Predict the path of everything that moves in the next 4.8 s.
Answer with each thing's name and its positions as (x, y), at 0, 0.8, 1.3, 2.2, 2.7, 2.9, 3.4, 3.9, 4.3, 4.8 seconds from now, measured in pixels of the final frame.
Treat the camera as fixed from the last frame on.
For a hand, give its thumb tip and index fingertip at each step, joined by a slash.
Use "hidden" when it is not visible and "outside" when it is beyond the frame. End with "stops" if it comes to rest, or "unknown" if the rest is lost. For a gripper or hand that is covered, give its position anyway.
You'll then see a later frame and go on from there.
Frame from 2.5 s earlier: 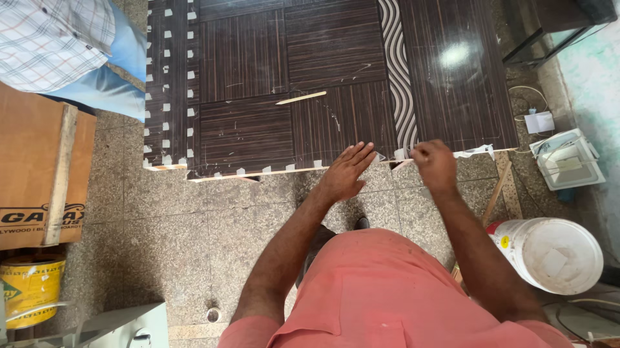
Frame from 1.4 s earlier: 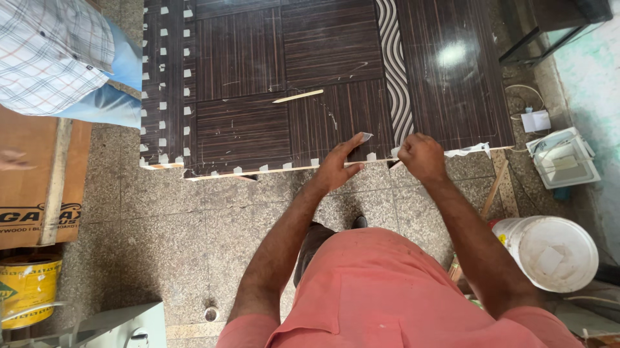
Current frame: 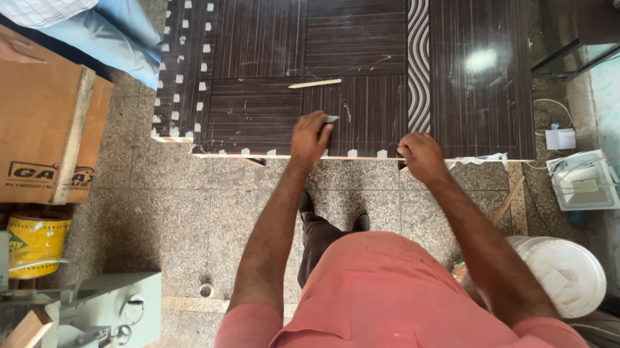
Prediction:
small grey metal scraper blade: (330, 119) (319, 118) (320, 118) (321, 118) (302, 99) (287, 95) (276, 104) (277, 110) stops
thin small metal blade: hidden hidden (392, 146) (382, 144) (378, 143) (377, 143) hidden hidden hidden (362, 145)
left hand: (331, 126)/(326, 116) (319, 127)/(313, 115) (319, 127)/(314, 115) (320, 126)/(315, 115) (308, 112)/(297, 98) (287, 109)/(285, 97) (279, 122)/(270, 102) stops
right hand: (398, 148)/(402, 150) (397, 148)/(400, 152) (392, 148)/(395, 148) (379, 150)/(389, 142) (377, 144)/(382, 146) (379, 147)/(387, 145) (373, 145)/(385, 145) (378, 146)/(380, 148) (373, 146)/(375, 149) (360, 150)/(367, 151)

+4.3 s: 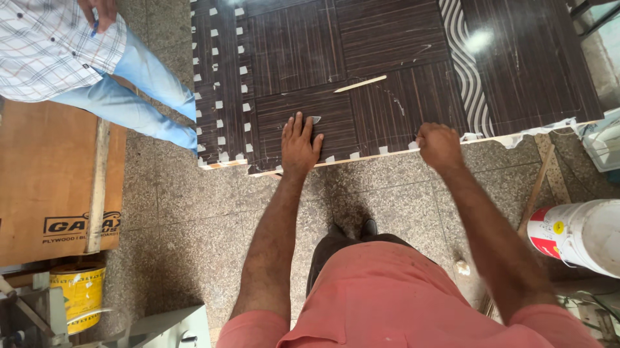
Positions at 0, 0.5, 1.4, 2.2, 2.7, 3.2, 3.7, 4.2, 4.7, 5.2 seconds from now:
thin small metal blade: hidden (409, 138) (420, 141) hidden hidden (399, 141) (395, 137) (392, 138) (387, 139) (381, 142)
right hand: (419, 138)/(421, 140) (409, 143)/(414, 144) (408, 141)/(412, 135) (407, 133)/(405, 134) (404, 136)/(408, 135) (401, 142)/(404, 144) (398, 139)/(401, 140) (393, 142)/(398, 142) (385, 144)/(393, 138) (381, 140)/(387, 143)

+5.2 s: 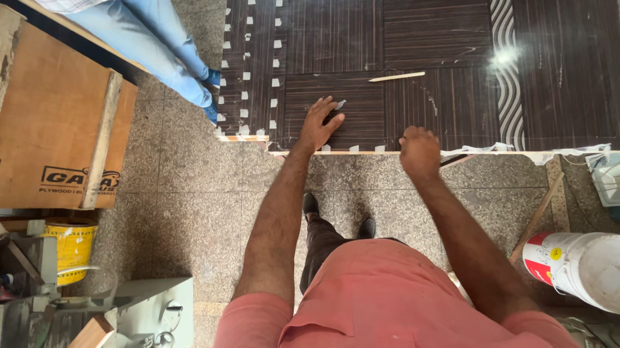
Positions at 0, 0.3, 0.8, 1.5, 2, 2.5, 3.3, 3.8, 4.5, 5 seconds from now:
small grey metal scraper blade: (340, 104) (338, 103) (335, 100) (342, 112) (348, 112) (347, 110) (343, 107) (333, 102) (362, 129) (342, 136)
thin small metal blade: (404, 140) (400, 141) (397, 142) (386, 146) (411, 157) (406, 147) (384, 143) (381, 143) (391, 150) (398, 156)
left hand: (342, 115)/(335, 102) (339, 114)/(333, 101) (333, 110)/(330, 99) (340, 124)/(337, 110) (343, 123)/(345, 111) (342, 120)/(343, 110) (340, 116)/(340, 107) (331, 112)/(332, 101) (354, 136)/(357, 126) (336, 144)/(340, 135)
right hand: (403, 139)/(409, 143) (405, 142)/(412, 138) (395, 149)/(406, 137) (386, 150)/(393, 150) (397, 152)/(399, 151) (392, 135)/(394, 134) (390, 137)/(390, 141) (388, 143)/(388, 146) (372, 145)/(378, 144) (382, 149)/(387, 142)

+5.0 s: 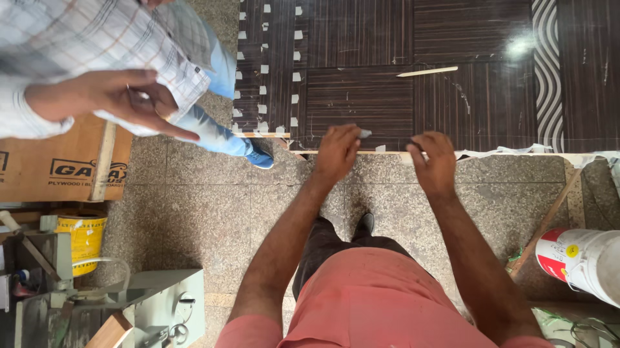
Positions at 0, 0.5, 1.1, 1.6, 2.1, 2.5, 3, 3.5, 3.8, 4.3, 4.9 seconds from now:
small grey metal scraper blade: (364, 133) (353, 122) (354, 123) (353, 122) (353, 122) (355, 121) (357, 123) (356, 117) stops
thin small metal blade: (423, 155) (396, 154) (398, 153) (396, 152) hidden hidden hidden hidden hidden hidden hidden
left hand: (358, 142)/(361, 132) (353, 134)/(347, 117) (353, 135)/(347, 118) (353, 134)/(347, 117) (354, 134)/(347, 118) (355, 135)/(349, 117) (356, 137)/(351, 119) (354, 135)/(350, 113) stops
right hand: (406, 148)/(412, 140) (387, 156)/(399, 139) (386, 156)/(398, 140) (388, 154)/(396, 145) (401, 142)/(406, 143) (399, 142)/(398, 145) (405, 142)/(409, 144) (416, 143)/(418, 140) (404, 143)/(408, 145) (418, 141)/(419, 136) (401, 146)/(413, 142)

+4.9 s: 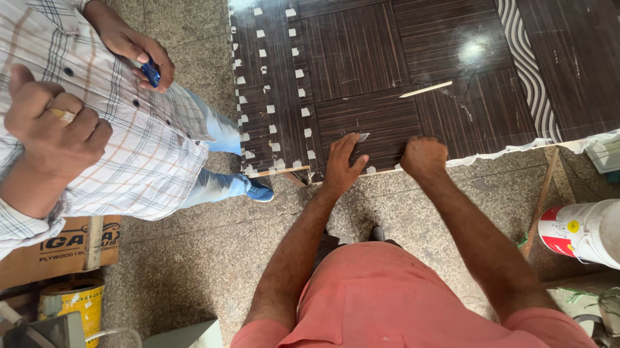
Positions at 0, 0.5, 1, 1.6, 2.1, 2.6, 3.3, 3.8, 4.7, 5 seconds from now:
small grey metal scraper blade: (363, 136) (363, 135) (360, 133) (355, 132) (354, 133) (355, 133) (382, 138) (407, 159) (404, 157) hidden
thin small metal blade: hidden (415, 169) (419, 166) (425, 163) hidden hidden hidden (411, 160) (413, 153) (408, 154)
left hand: (365, 157)/(357, 134) (365, 156)/(356, 133) (363, 154)/(354, 131) (359, 151)/(348, 130) (359, 152)/(348, 130) (359, 153)/(349, 130) (380, 155)/(377, 135) (396, 163)/(405, 155) (391, 163)/(400, 159) (390, 165)/(398, 157)
right hand: (408, 158)/(419, 153) (406, 175)/(415, 153) (403, 170)/(409, 160) (409, 164)/(414, 149) (408, 152)/(415, 153) (410, 154)/(413, 154) (407, 159)/(411, 159) (410, 167)/(414, 166) (416, 155)/(414, 148) (399, 156)/(396, 148)

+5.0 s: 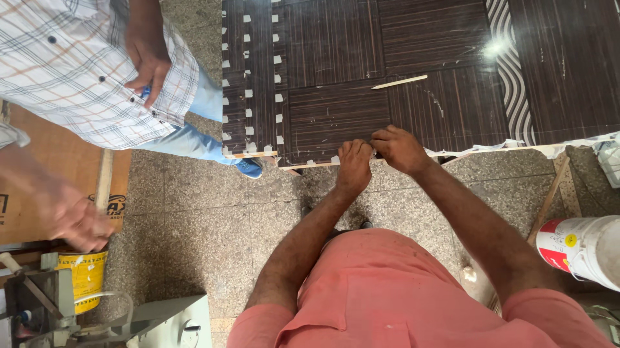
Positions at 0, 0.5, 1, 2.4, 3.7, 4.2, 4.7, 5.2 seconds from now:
small grey metal scraper blade: hidden hidden hidden (338, 137) (359, 160) (366, 180) hidden hidden
left hand: (363, 158)/(370, 151) (362, 163)/(367, 156) (369, 166)/(369, 161) (333, 150)/(333, 134) (354, 165)/(355, 157) (369, 165)/(376, 169) (370, 185)/(373, 185) (381, 193)/(372, 198)
right hand: (375, 150)/(372, 143) (383, 142)/(382, 140) (364, 148)/(373, 144) (369, 149)/(369, 153) (376, 212)/(374, 205) (415, 158)/(415, 157) (403, 214)/(407, 219) (460, 159)/(449, 170)

